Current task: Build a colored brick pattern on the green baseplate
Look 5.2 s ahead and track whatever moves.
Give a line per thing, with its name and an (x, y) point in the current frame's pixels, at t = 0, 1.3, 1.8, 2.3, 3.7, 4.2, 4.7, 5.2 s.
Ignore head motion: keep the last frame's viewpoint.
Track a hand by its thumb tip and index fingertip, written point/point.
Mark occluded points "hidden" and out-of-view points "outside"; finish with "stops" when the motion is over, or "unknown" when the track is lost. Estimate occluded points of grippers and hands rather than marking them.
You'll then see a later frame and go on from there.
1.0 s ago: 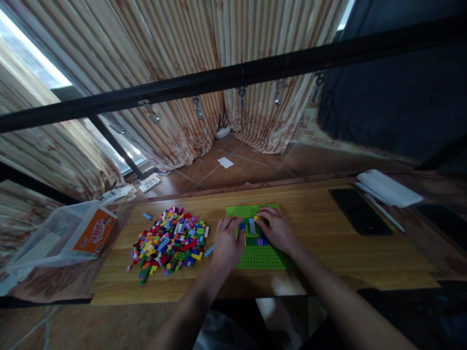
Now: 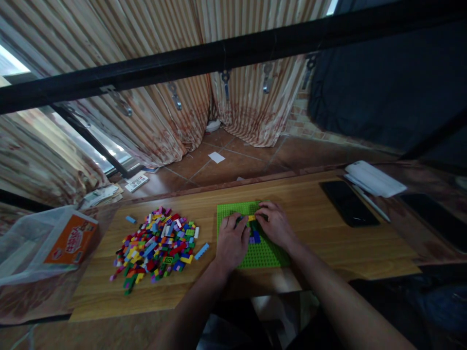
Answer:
left hand: (248, 230)/(250, 219) (250, 228)/(251, 221) (250, 230)/(252, 221) (243, 221)/(248, 218) (246, 221)/(248, 211) (267, 247)/(256, 218) (264, 247)/(263, 225) (265, 247)/(262, 222)
right hand: (259, 215)/(254, 217) (258, 214)/(254, 216) (258, 215)/(254, 217) (257, 215)/(253, 215) (262, 213)/(254, 213) (261, 215)/(254, 215) (240, 243)/(234, 224) (240, 242)/(234, 223)

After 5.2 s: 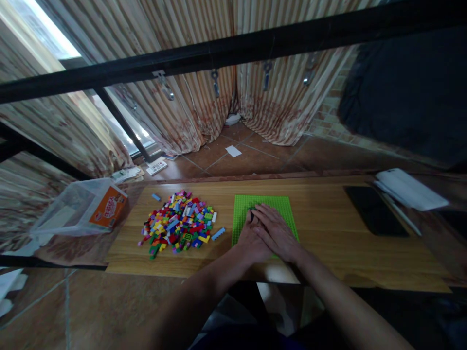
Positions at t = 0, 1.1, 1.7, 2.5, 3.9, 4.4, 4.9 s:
left hand: (279, 239)/(278, 216) (184, 230)/(184, 219) (174, 224)/(176, 221) (182, 217)/(180, 215) (246, 225)/(247, 215) (246, 219)/(249, 216) (251, 225)/(253, 222)
right hand: (256, 231)/(251, 213) (269, 223)/(267, 210) (269, 223)/(268, 211) (268, 223)/(268, 210) (271, 216)/(266, 209) stops

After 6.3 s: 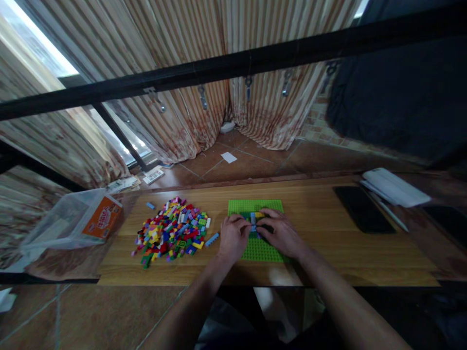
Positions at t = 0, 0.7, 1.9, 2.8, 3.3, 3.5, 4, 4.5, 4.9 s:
left hand: (249, 226)/(252, 228) (251, 226)/(253, 227) (251, 232)/(251, 229) (245, 230)/(248, 225) (246, 234)/(250, 233) (249, 236)/(252, 235) (245, 235)/(249, 230) (246, 237)/(250, 231) (252, 238)/(254, 233)
right hand: (258, 229)/(256, 228) (259, 227)/(256, 229) (259, 226)/(257, 231) (260, 225)/(257, 228) (266, 221)/(261, 220) (267, 221)/(262, 219) (264, 225)/(261, 227) (266, 221)/(261, 221) (266, 221)/(261, 221)

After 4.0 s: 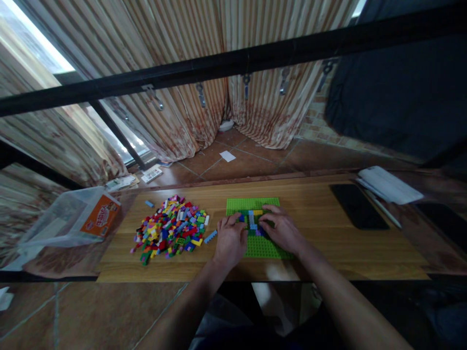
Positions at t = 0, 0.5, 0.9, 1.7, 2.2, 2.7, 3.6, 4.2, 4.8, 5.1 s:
lime green brick: (201, 219) (201, 219) (201, 219) (201, 219) (201, 219) (201, 219) (201, 219) (201, 219) (201, 224) (217, 224)
left hand: (243, 232)/(247, 227) (244, 234)/(248, 228) (250, 235)/(252, 230) (258, 242)/(257, 226) (260, 244)/(258, 226) (257, 239)/(254, 223) (202, 252)/(206, 244) (197, 254)/(200, 249) (199, 223)/(206, 220) (216, 228)/(222, 224)
right hand: (262, 222)/(258, 224) (263, 218)/(259, 219) (264, 218)/(259, 218) (260, 221)/(264, 204) (261, 222)/(260, 206) (266, 219)/(265, 206) (257, 224)/(261, 210) (256, 223)/(262, 207) (271, 217)/(272, 207) (275, 214)/(275, 206)

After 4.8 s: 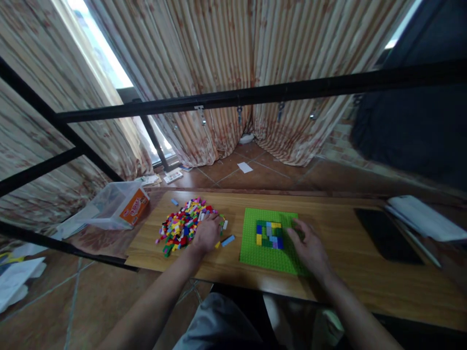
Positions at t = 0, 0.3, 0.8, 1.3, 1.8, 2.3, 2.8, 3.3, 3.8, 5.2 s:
lime green brick: (221, 227) (236, 228) (265, 235) (266, 235) hidden hidden hidden hidden hidden (266, 231)
left hand: (219, 225)/(226, 223) (236, 231)/(241, 229) (266, 239)/(271, 236) (266, 239)/(271, 238) (258, 234)/(265, 230) (264, 252)/(267, 238) (264, 253)/(267, 240) (264, 252)/(268, 241) (264, 253)/(267, 241) (259, 250)/(261, 234)
right hand: (290, 229)/(292, 220) (296, 227)/(295, 220) (295, 227)/(292, 219) (291, 228)/(288, 220) (289, 231)/(283, 223) (281, 243)/(268, 238) (284, 253)/(269, 240) (288, 255)/(268, 239) (285, 258)/(269, 238) (296, 251)/(290, 237)

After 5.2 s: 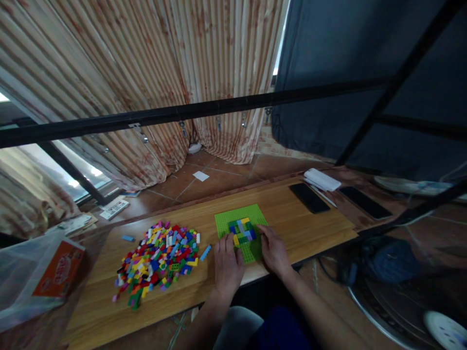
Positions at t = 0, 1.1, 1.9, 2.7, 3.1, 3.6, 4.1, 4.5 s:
left hand: (236, 250)/(233, 235) (233, 241)/(230, 231) (234, 244)/(232, 235) (237, 248)/(232, 231) (251, 257)/(243, 234) stops
right hand: (264, 236)/(256, 227) (258, 241)/(253, 225) (257, 241)/(253, 226) (257, 241)/(254, 226) (258, 234)/(255, 225) (251, 227)/(247, 214) (250, 228)/(246, 216) (249, 229)/(244, 217)

